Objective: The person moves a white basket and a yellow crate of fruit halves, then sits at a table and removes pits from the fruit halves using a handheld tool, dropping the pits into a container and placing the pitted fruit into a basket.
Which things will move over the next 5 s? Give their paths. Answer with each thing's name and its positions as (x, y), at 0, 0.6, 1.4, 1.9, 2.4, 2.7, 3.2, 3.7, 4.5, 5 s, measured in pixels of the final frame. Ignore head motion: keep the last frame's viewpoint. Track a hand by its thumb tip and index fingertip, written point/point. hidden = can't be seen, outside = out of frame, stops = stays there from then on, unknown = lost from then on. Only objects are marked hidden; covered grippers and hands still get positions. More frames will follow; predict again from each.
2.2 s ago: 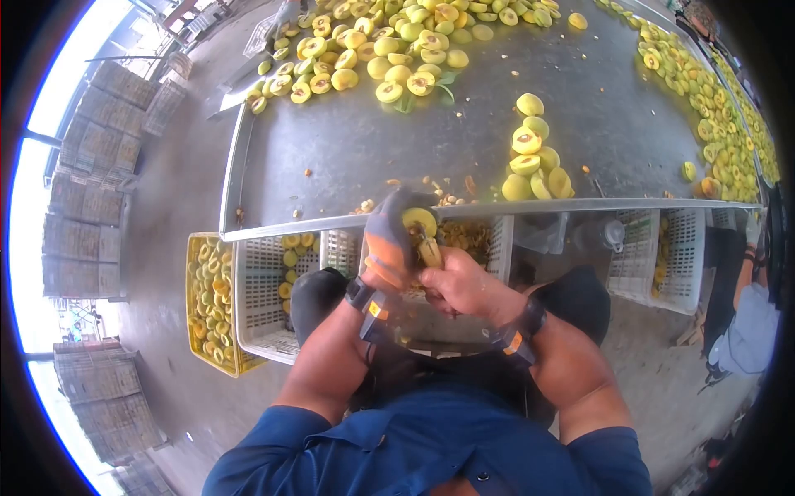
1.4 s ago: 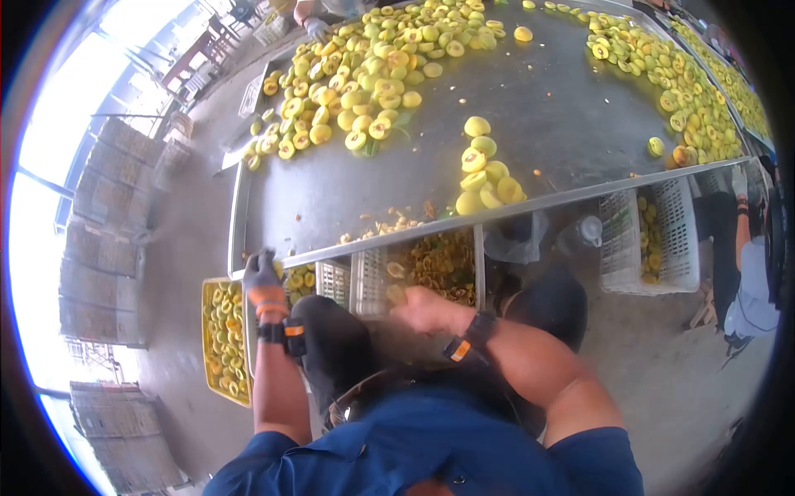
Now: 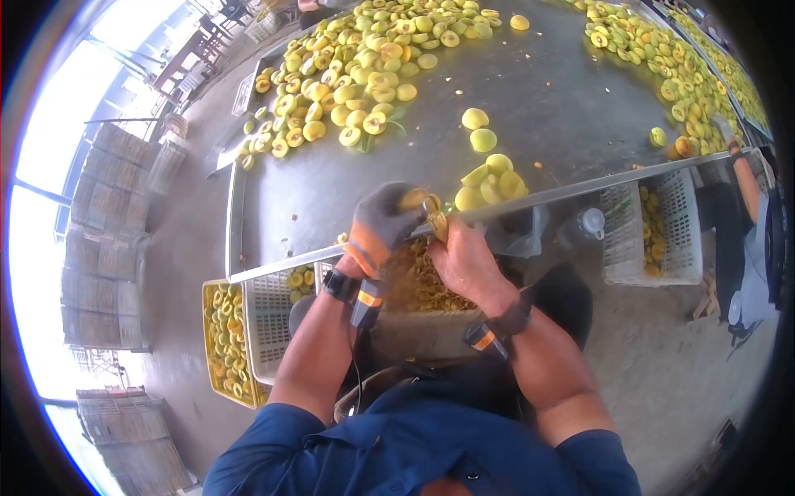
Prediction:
handheld pitting tool: (437, 223) (425, 235) (421, 240) (411, 256) (410, 258) (408, 269) (392, 294) (399, 290) (459, 219) (428, 232)
yellow peach half: (414, 200) (404, 210) (402, 217) (403, 233) (402, 236) (404, 248) (384, 262) (260, 304) hidden hidden
yellow peach half: (475, 119) (475, 119) (475, 119) (475, 119) (475, 119) (475, 119) (475, 119) (475, 119) (440, 146) (401, 209)
left hand: (419, 211)/(414, 189) (406, 220)/(402, 201) (395, 221)/(397, 206) (388, 209)/(396, 209) (391, 214)/(396, 213) (398, 239)/(401, 225) (384, 251)/(389, 242) (250, 284)/(251, 282) (447, 137)/(442, 129) (382, 204)/(403, 184)
right hand: (433, 241)/(442, 231) (421, 252)/(426, 241) (407, 265)/(416, 269) (405, 275)/(401, 265) (404, 283)/(398, 288) (399, 293)/(404, 300) (390, 321)/(394, 323) (397, 309)/(400, 299) (444, 229)/(446, 223) (416, 250)/(412, 251)

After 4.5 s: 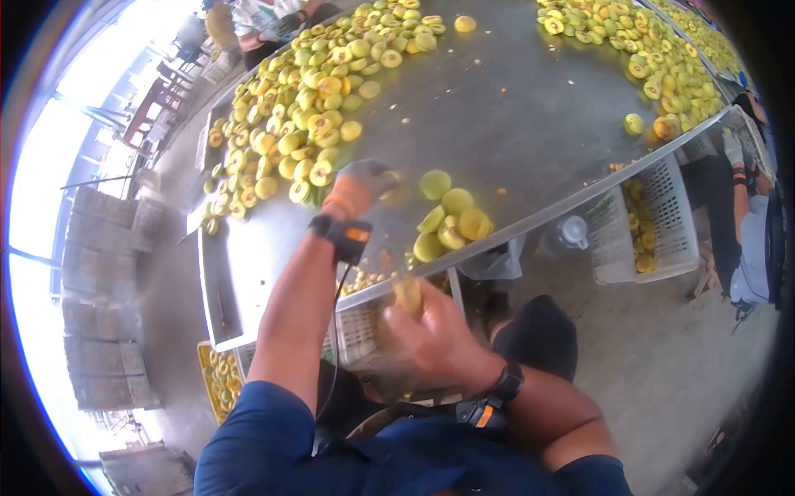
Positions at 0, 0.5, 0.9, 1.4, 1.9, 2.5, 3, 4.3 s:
handheld pitting tool: (407, 294) (377, 311) (370, 324) (371, 320) (366, 326) (356, 354) (370, 363) (362, 323)
yellow peach half: (391, 188) (344, 293) (346, 302) (353, 303) (349, 308) (348, 329) hidden hidden
yellow-green peach half: (431, 219) (431, 219) (431, 219) (431, 219) (431, 219) (431, 219) (431, 219) (325, 314)
left hand: (395, 182)/(390, 170) (324, 290)/(342, 264) (330, 301)/(345, 277) (350, 298)/(347, 279) (351, 300)/(351, 284) (363, 324)/(362, 308) (237, 337)/(239, 331) (311, 315)/(320, 294)
right hand: (391, 310)/(395, 298) (367, 333)/(365, 330) (365, 351)/(370, 351) (367, 339)/(365, 325) (364, 349)/(362, 342) (356, 378)/(363, 382) (373, 382)/(387, 385) (356, 343)/(361, 328)

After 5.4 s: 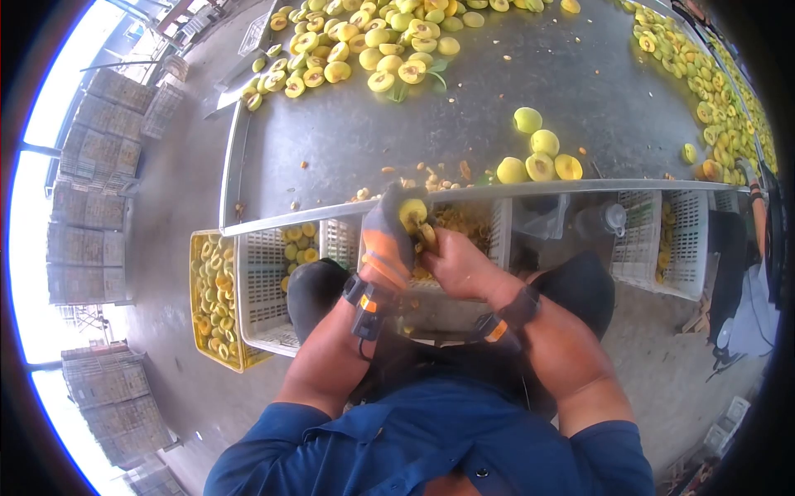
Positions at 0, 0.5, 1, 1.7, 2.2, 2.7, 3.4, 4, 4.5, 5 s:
handheld pitting tool: (427, 234) (423, 255) (427, 265) (477, 220) (520, 189) (489, 207) (474, 222) (458, 249) (459, 241) (506, 213)
yellow-green peach half: (412, 213) (415, 221) (372, 220) hidden hidden hidden hidden hidden hidden hidden
yellow peach half: (539, 166) (539, 166) (539, 166) (539, 166) (484, 138) (471, 174) (456, 189) (417, 204) hidden hidden
left hand: (398, 187)/(420, 190) (425, 221)/(424, 198) (376, 204)/(374, 194) (511, 127)/(516, 95) (484, 153)/(497, 130) (469, 182)/(476, 162) (452, 162)/(458, 157) (422, 188)/(426, 165) (314, 213)/(322, 198) (510, 168)/(497, 143)
right hand: (418, 250)/(421, 243) (417, 276)/(427, 282) (424, 289)/(432, 290) (478, 235)/(485, 225) (509, 203)/(507, 193) (482, 225)/(482, 208) (463, 247)/(455, 253) (448, 273)/(452, 279) (457, 266)/(462, 258) (495, 232)/(500, 220)

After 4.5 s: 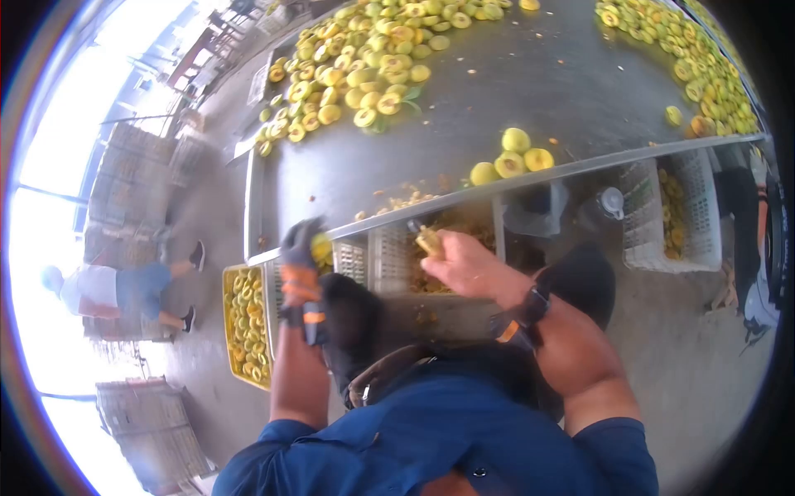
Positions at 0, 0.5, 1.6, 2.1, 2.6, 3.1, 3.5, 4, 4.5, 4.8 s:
handheld pitting tool: (429, 241) (455, 207) (439, 220) (439, 219) (436, 215) (435, 218) (432, 221) (436, 222) (437, 222) (433, 229)
yellow peach half: (483, 174) (483, 174) (416, 200) (422, 195) (426, 188) (423, 193) (421, 196) (430, 197) stops
left hand: (314, 233)/(320, 221) (475, 171)/(462, 152) (416, 204)/(414, 179) (423, 193)/(424, 174) (416, 178)/(423, 165) (410, 189)/(426, 172) (408, 175)/(414, 171) (419, 181)/(423, 172) (421, 179)/(429, 173) (427, 191)/(431, 175)
right hand: (428, 261)/(436, 255) (445, 224)/(452, 215) (433, 236)/(430, 225) (428, 238)/(425, 239) (426, 226)/(422, 232) (426, 238)/(422, 239) (424, 239)/(423, 244) (420, 240)/(414, 235) (421, 238)/(418, 235) (422, 250)/(420, 258)

